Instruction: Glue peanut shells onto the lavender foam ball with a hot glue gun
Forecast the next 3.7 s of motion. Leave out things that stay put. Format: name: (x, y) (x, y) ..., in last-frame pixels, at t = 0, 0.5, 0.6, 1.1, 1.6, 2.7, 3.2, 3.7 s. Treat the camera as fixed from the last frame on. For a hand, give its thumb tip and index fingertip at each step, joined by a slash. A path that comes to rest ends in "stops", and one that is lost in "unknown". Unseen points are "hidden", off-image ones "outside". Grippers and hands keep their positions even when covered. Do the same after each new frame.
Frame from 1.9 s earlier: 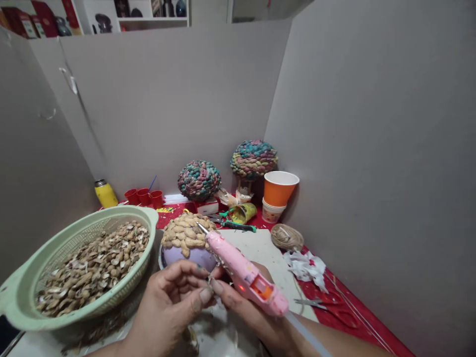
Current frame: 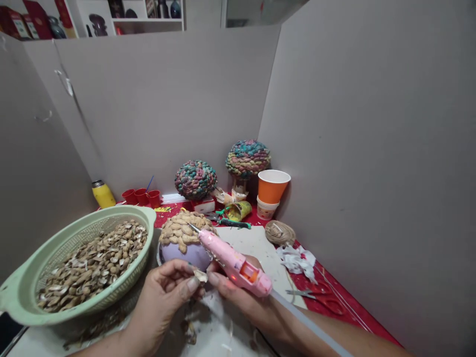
pink hot glue gun: (232, 262) (226, 271) (225, 272) (244, 240) (242, 269) (240, 280) (241, 283) hidden
peanut shell piece: (201, 276) (199, 287) (197, 287) (189, 276) (182, 265) (170, 249) (172, 247) (171, 251)
left hand: (199, 280)/(196, 278) (201, 294)/(194, 286) (201, 294)/(194, 287) (191, 279)/(187, 274) (186, 270)/(179, 264) (173, 258)/(174, 256) (174, 254)/(175, 250) (173, 257)/(175, 247)
right hand: (209, 274)/(215, 284) (201, 289)/(211, 301) (199, 290)/(209, 303) (222, 251)/(221, 271) (226, 277)/(226, 288) (221, 288)/(216, 286) (219, 292)/(219, 293) unknown

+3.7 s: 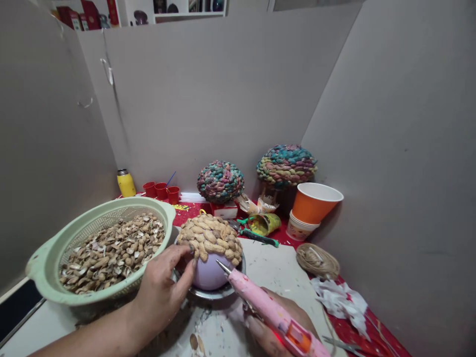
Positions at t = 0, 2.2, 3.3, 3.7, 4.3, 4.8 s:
pink hot glue gun: hidden hidden (275, 324) (306, 343) (273, 338) (268, 343)
peanut shell piece: (190, 254) (228, 314) (236, 323) (215, 302) (199, 277) (201, 279)
left hand: (192, 261)/(195, 251) (225, 322)/(222, 317) (235, 331)/(228, 324) (218, 306)/(212, 298) (203, 284)/(196, 275) (205, 286)/(198, 279)

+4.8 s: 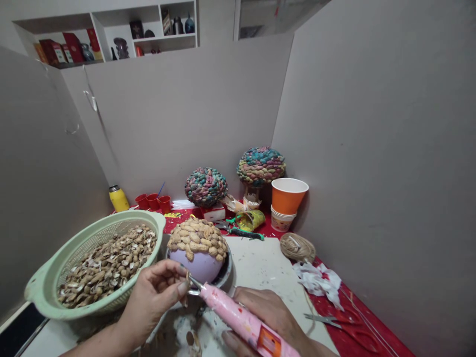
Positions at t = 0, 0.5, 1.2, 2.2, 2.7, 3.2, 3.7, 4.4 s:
right hand: (225, 331)/(242, 332) (227, 326)/(241, 332) (224, 323)/(244, 334) (228, 321)/(245, 337) (228, 324)/(243, 335) (227, 327)/(243, 339) (224, 323)/(246, 342) (223, 322)/(243, 337)

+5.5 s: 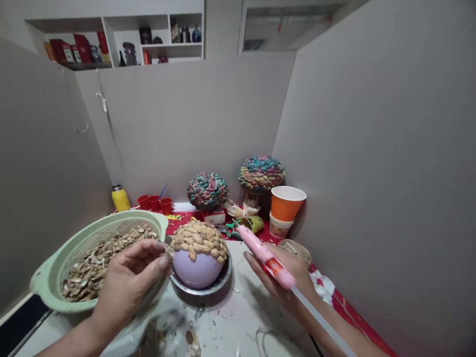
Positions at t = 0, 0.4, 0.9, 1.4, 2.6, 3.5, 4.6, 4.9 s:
pink hot glue gun: (264, 256) (249, 259) (239, 261) stops
peanut shell piece: (169, 250) (177, 263) (184, 258) (184, 253) (183, 252) (183, 253) hidden hidden
left hand: (169, 258)/(164, 253) (177, 268)/(179, 270) (185, 264)/(188, 266) (188, 259)/(188, 264) (185, 260)/(184, 266) (183, 265)/(185, 255) (174, 270)/(174, 250) (178, 258)/(175, 237)
right hand: (248, 257)/(256, 265) (255, 271)/(258, 267) (219, 235)/(217, 232) (197, 233)/(194, 234) (199, 235)/(195, 235) (199, 236)/(195, 235) (191, 255)/(184, 233) (191, 256)/(185, 233)

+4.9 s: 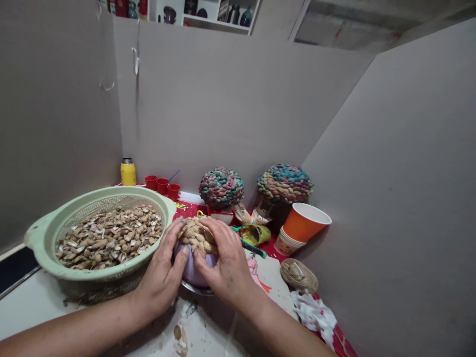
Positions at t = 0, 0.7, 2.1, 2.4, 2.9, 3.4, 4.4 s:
lavender foam ball partly covered in shells: (198, 252) (198, 250) (198, 250) (198, 250) (198, 250) (203, 251) (211, 254)
left hand: (184, 247)/(183, 224) (188, 246)/(192, 224) (189, 246)/(190, 224) (185, 244)/(189, 225) (181, 242)/(189, 226) (188, 250)/(198, 228) (194, 257)/(209, 238)
right hand: (199, 249)/(199, 224) (200, 255)/(199, 226) (200, 255)/(199, 225) (200, 256)/(200, 225) (200, 259)/(199, 225) (217, 259)/(208, 254) (231, 266)/(220, 264)

